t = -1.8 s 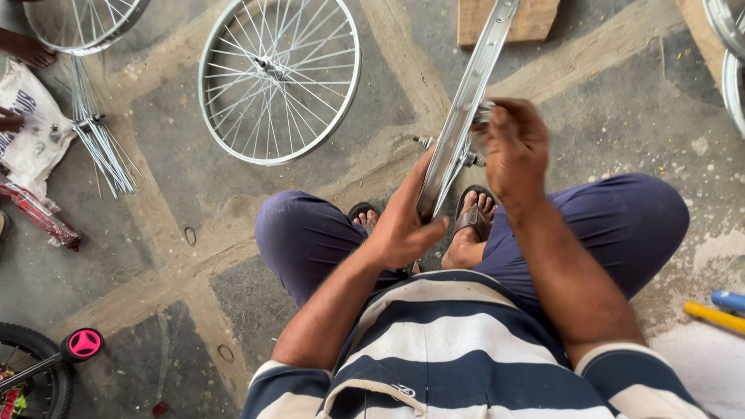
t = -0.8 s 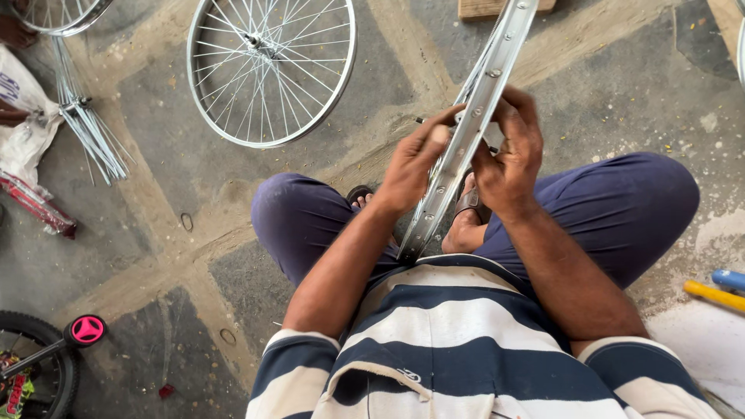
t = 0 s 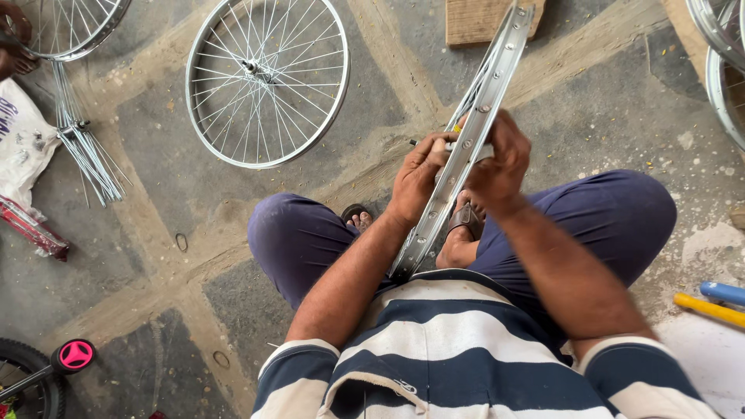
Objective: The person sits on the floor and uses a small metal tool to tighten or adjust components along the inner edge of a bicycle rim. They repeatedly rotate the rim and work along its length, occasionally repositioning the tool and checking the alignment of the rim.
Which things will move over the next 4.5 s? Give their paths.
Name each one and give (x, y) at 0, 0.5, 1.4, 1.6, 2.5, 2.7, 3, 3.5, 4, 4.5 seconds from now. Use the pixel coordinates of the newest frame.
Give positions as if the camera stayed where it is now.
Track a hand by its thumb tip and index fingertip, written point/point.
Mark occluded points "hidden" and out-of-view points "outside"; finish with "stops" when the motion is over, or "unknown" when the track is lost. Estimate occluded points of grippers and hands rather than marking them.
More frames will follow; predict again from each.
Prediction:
silver spoked bicycle wheel: (462, 145) (461, 147) (456, 140) (474, 136) (458, 142) stops
small metal spoke wrench: (470, 149) (471, 146) (501, 99) (495, 105) (470, 128) (472, 143) (458, 142) (461, 138) (461, 144) (461, 151)
left hand: (441, 147)/(461, 138) (446, 139)/(467, 148) (439, 219)/(439, 146) (468, 203)/(459, 125) (453, 125)/(478, 131) (445, 134)/(473, 132) (438, 151)/(457, 138) (443, 141)/(463, 126) (449, 134)/(473, 143) (441, 151)/(460, 137)
right hand: (434, 148)/(459, 120) (453, 166)/(444, 127) (499, 114)/(504, 100) (476, 151)/(482, 135) (461, 162)/(464, 119) (448, 156)/(451, 119) (437, 142)/(459, 114) (436, 147)/(457, 116) (458, 171)/(458, 124) (427, 152)/(458, 128)

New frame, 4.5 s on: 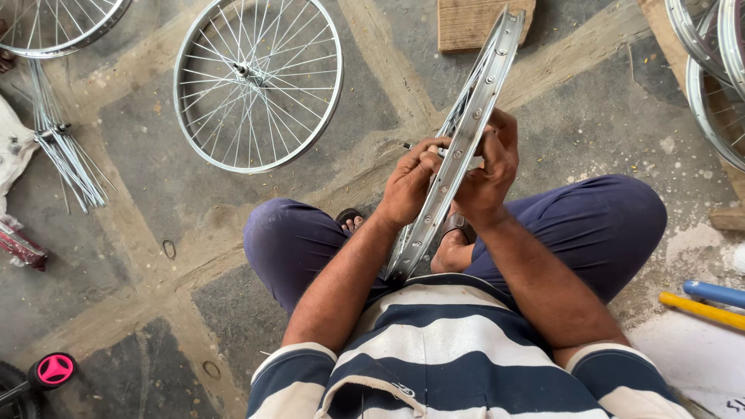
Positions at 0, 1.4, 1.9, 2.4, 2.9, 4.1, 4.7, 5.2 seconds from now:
silver spoked bicycle wheel: (456, 147) (455, 146) (450, 145) (449, 145) (444, 149) (442, 168) (451, 147) (454, 148)
small metal spoke wrench: (459, 156) (457, 146) (465, 145) (472, 145) (437, 149) (446, 136) (449, 145) (457, 156)
left hand: (437, 156)/(455, 143) (433, 146)/(458, 139) (419, 171)/(426, 152) (444, 216)/(438, 136) (447, 213)/(416, 136) (441, 144)/(462, 134) (434, 148)/(457, 139) (430, 155)/(447, 160)
right hand: (425, 157)/(455, 134) (453, 164)/(463, 141) (452, 167)/(458, 133) (470, 158)/(483, 139) (448, 159)/(452, 126) (451, 165)/(462, 120) (444, 164)/(452, 126) (425, 155)/(455, 120)

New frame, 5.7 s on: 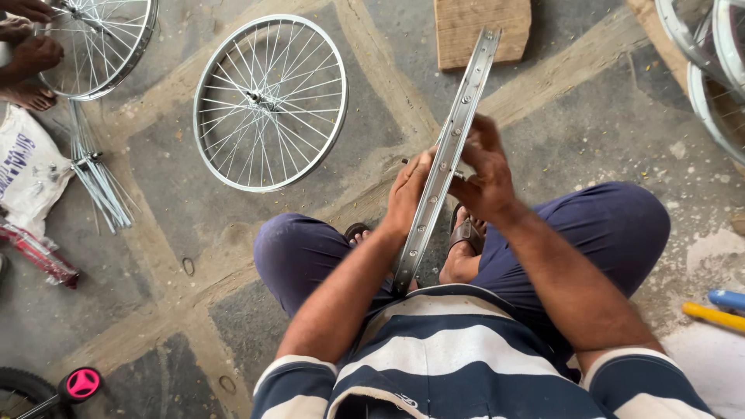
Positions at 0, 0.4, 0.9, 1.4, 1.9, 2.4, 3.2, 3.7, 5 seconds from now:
small metal spoke wrench: (456, 170) (450, 172) (457, 171) (449, 173) (462, 164) (438, 179) hidden hidden hidden
left hand: (424, 159)/(442, 152) (424, 175)/(445, 164) (402, 166)/(447, 165) (425, 171)/(443, 159) (445, 182)/(427, 100) (440, 250)/(416, 177) (434, 252)/(404, 164) (446, 249)/(419, 161) (444, 246)/(416, 158)
right hand: (432, 176)/(435, 145) (438, 182)/(447, 151) (431, 183)/(433, 151) (426, 172)/(443, 152) (464, 165)/(460, 146) (462, 176)/(446, 167) (449, 186)/(433, 165) (463, 186)/(442, 163) (449, 188)/(453, 155)

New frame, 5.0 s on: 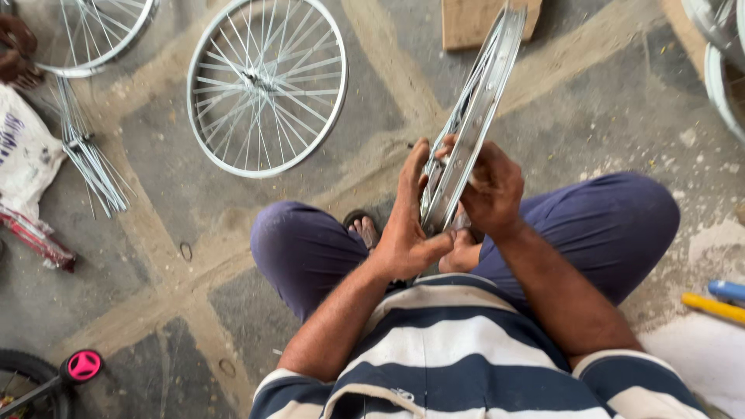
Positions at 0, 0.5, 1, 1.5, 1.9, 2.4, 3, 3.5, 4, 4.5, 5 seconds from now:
silver spoked bicycle wheel: (459, 144) (448, 155) (450, 161) (446, 158) (452, 162) (446, 158) (448, 146) (452, 145) (449, 148) (461, 145) (458, 148)
small metal spoke wrench: hidden hidden hidden hidden hidden hidden (459, 163) (464, 181) (464, 179) stops
left hand: (445, 236)/(418, 144) (423, 147)/(450, 136) (458, 126)/(468, 156) (414, 129)/(450, 145) (438, 159)/(458, 143) (436, 143)/(457, 149) (415, 152)/(431, 114) (444, 227)/(428, 159) (436, 243)/(419, 185) (438, 247)/(428, 188) (436, 247)/(424, 192)
right hand: (451, 176)/(457, 141) (445, 162)/(455, 136) (460, 167)/(449, 128) (442, 166)/(454, 137) (451, 160)/(468, 137) (440, 174)/(434, 128) (438, 177)/(436, 143) (463, 190)/(465, 174) (455, 157)/(443, 136) (456, 179)/(439, 133) (441, 186)/(437, 149)

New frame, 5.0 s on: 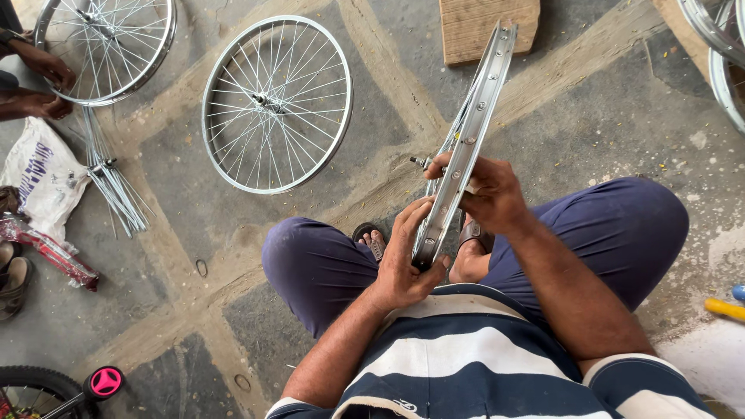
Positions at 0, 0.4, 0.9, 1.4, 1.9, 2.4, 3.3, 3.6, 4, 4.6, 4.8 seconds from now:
silver spoked bicycle wheel: (460, 161) (463, 161) (467, 170) (459, 167) (456, 171) (441, 169) (428, 162) (426, 164) (426, 165) (445, 161) (443, 168)
small metal spoke wrench: (468, 186) (477, 183) (459, 159) (476, 135) (494, 112) (512, 88) (450, 167) (445, 168) (439, 169) (452, 168) (448, 168)
left hand: (443, 258)/(429, 205) (443, 261)/(430, 203) (439, 290)/(422, 251) (452, 248)/(435, 208) (455, 257)/(432, 210) (431, 288)/(415, 261) (433, 231)/(404, 174) (422, 221)/(406, 180) (408, 158)/(435, 152) (429, 176)/(438, 182) (443, 179)/(452, 157)
right hand: (445, 198)/(439, 162) (447, 180)/(453, 163) (480, 161)/(473, 155) (503, 103)/(507, 92) (493, 97)/(498, 90) (524, 96)/(527, 90) (438, 167)/(432, 144) (426, 184)/(429, 142) (426, 187)/(431, 150) (426, 168)/(438, 139) (443, 190)/(435, 150)

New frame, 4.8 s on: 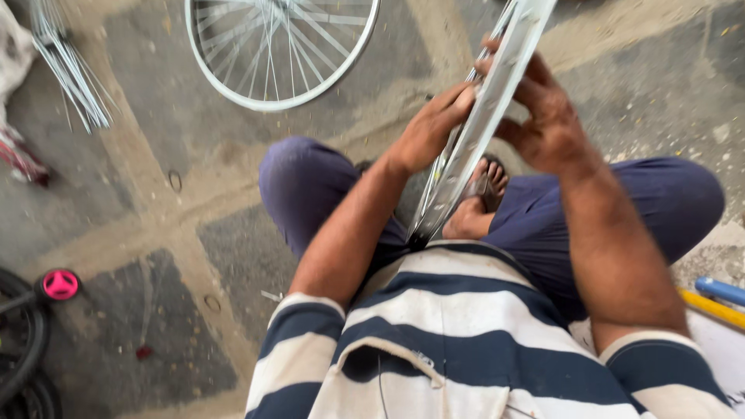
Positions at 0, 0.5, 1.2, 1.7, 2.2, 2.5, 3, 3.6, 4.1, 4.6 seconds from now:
silver spoked bicycle wheel: (483, 105) (483, 126) (489, 97) (493, 96) (491, 100) (490, 95) (492, 97) (490, 94) (485, 80) (531, 61)
small metal spoke wrench: (493, 104) (484, 101) (497, 112) (493, 112) (496, 83) (507, 118) (508, 121) (499, 116) (499, 79) outside
left hand: (475, 119)/(489, 95) (468, 115)/(493, 90) (458, 113)/(477, 104) (464, 108)/(486, 90) (474, 98)/(490, 120) (442, 92)/(490, 105) (457, 120)/(483, 103) (459, 99)/(478, 87) (485, 155)/(461, 94) (500, 58)/outside
right hand: (483, 128)/(487, 78) (472, 107)/(499, 66) (466, 109)/(495, 78) (456, 116)/(490, 89) (491, 138)/(490, 88) (468, 135)/(477, 88) (484, 136)/(491, 87) (453, 118)/(491, 89) (487, 93)/(493, 75) outside

